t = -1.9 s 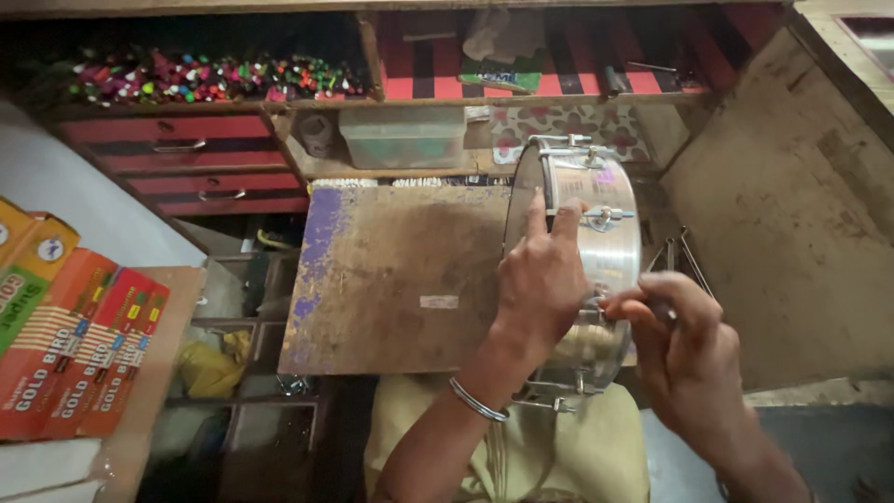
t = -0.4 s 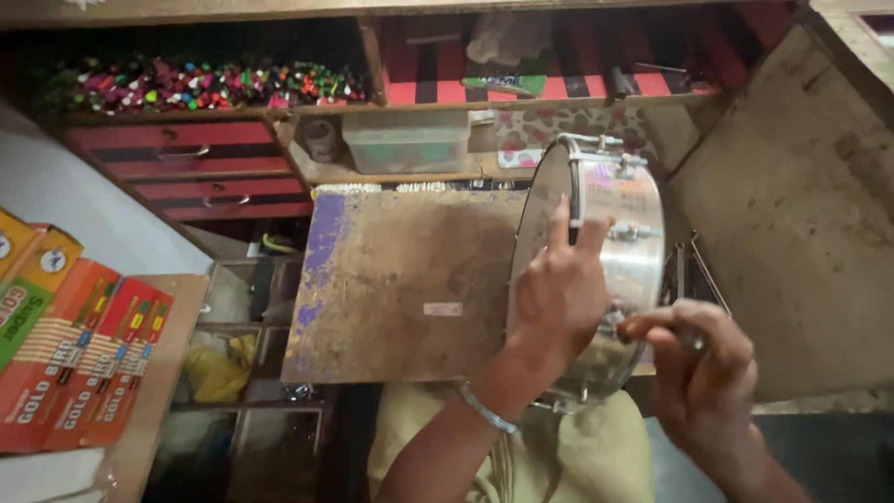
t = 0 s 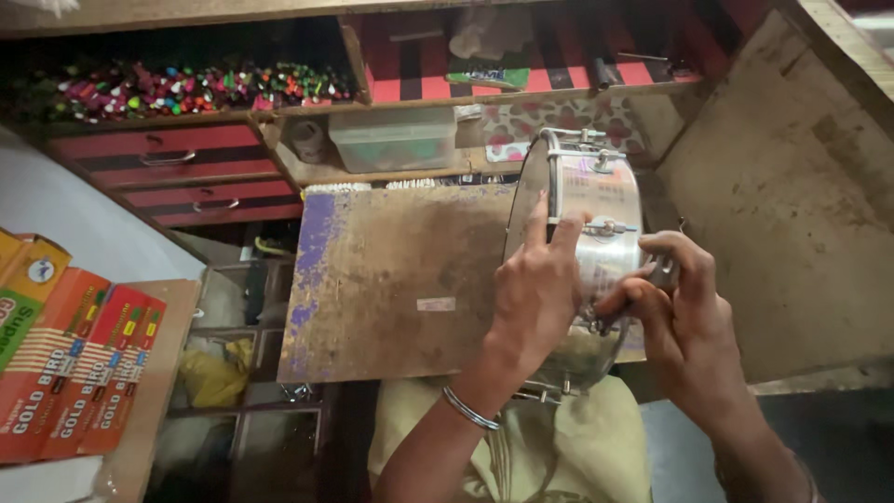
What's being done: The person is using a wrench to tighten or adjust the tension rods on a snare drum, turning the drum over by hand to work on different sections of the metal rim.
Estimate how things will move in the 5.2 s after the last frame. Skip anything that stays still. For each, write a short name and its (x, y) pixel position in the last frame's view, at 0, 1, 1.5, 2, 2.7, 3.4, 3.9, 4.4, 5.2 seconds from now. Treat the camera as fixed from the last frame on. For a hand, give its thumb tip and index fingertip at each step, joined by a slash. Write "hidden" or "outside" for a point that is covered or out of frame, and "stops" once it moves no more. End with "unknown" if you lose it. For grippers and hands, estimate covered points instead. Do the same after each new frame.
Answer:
chrome snare drum: (576, 258) (570, 254) (574, 255) (569, 271) (572, 273) (573, 277) (571, 291) (572, 287) (570, 283)
steel open-ended wrench: (631, 291) (632, 380) (677, 310) (699, 303) (690, 278) (682, 225) (660, 318) (653, 307) (765, 301)
left hand: (570, 255)/(583, 212) (563, 254)/(576, 215) (568, 257)/(584, 216) (562, 261)/(574, 215) (572, 293)/(582, 250) (572, 290)/(582, 248) (566, 298)/(574, 256) (576, 297)/(580, 258) (561, 292)/(573, 252)
right hand: (631, 285)/(650, 241) (624, 405)/(649, 410) (681, 309)/(710, 273) (715, 290)/(743, 259) (683, 284)/(727, 265) (684, 203)/(706, 158) (650, 323)/(672, 318) (630, 320)/(640, 327) (765, 290)/(836, 283)

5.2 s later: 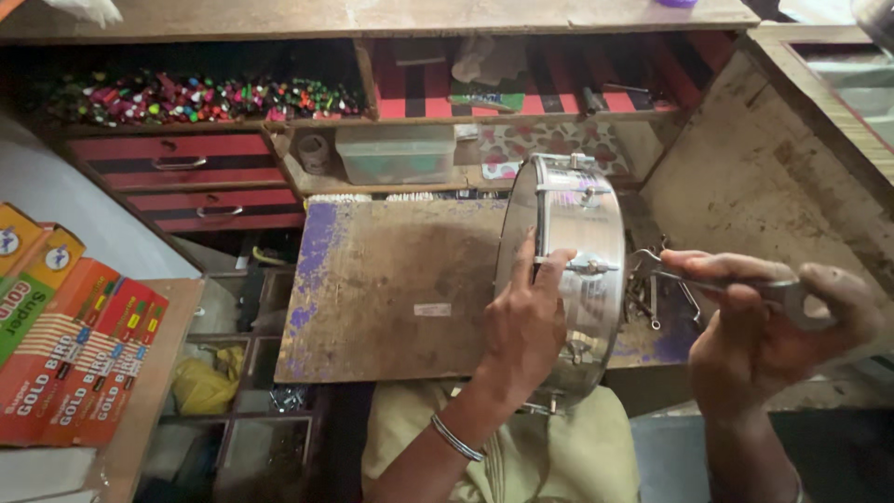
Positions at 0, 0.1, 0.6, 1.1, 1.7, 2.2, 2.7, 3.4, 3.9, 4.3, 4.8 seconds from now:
chrome snare drum: (563, 277) (563, 278) (564, 276) (568, 276) (562, 306) (562, 307) (568, 305) (573, 319) (568, 324) (570, 309) (572, 303)
steel open-ended wrench: (729, 285) (705, 294) (640, 298) (673, 257) (658, 308) (736, 313) (641, 323) (652, 278) (696, 342) (727, 362) (723, 381)
left hand: (555, 285)/(566, 248) (559, 289)/(568, 250) (578, 290)/(575, 249) (563, 299)/(581, 262) (569, 251)/(537, 194) (562, 278)/(560, 254) (587, 304)/(586, 281) (583, 333)/(591, 311) (576, 336)/(588, 310) (572, 323)/(582, 302) (568, 318)/(577, 297)
right hand: (729, 276)/(785, 269) (709, 305)/(770, 295) (641, 326)/(663, 332) (661, 244)/(694, 211) (652, 307)/(689, 270) (732, 323)/(787, 300) (652, 338)/(686, 329) (658, 258)/(663, 206) (691, 337)/(749, 308) (739, 380)/(740, 344) (701, 383)/(699, 365)

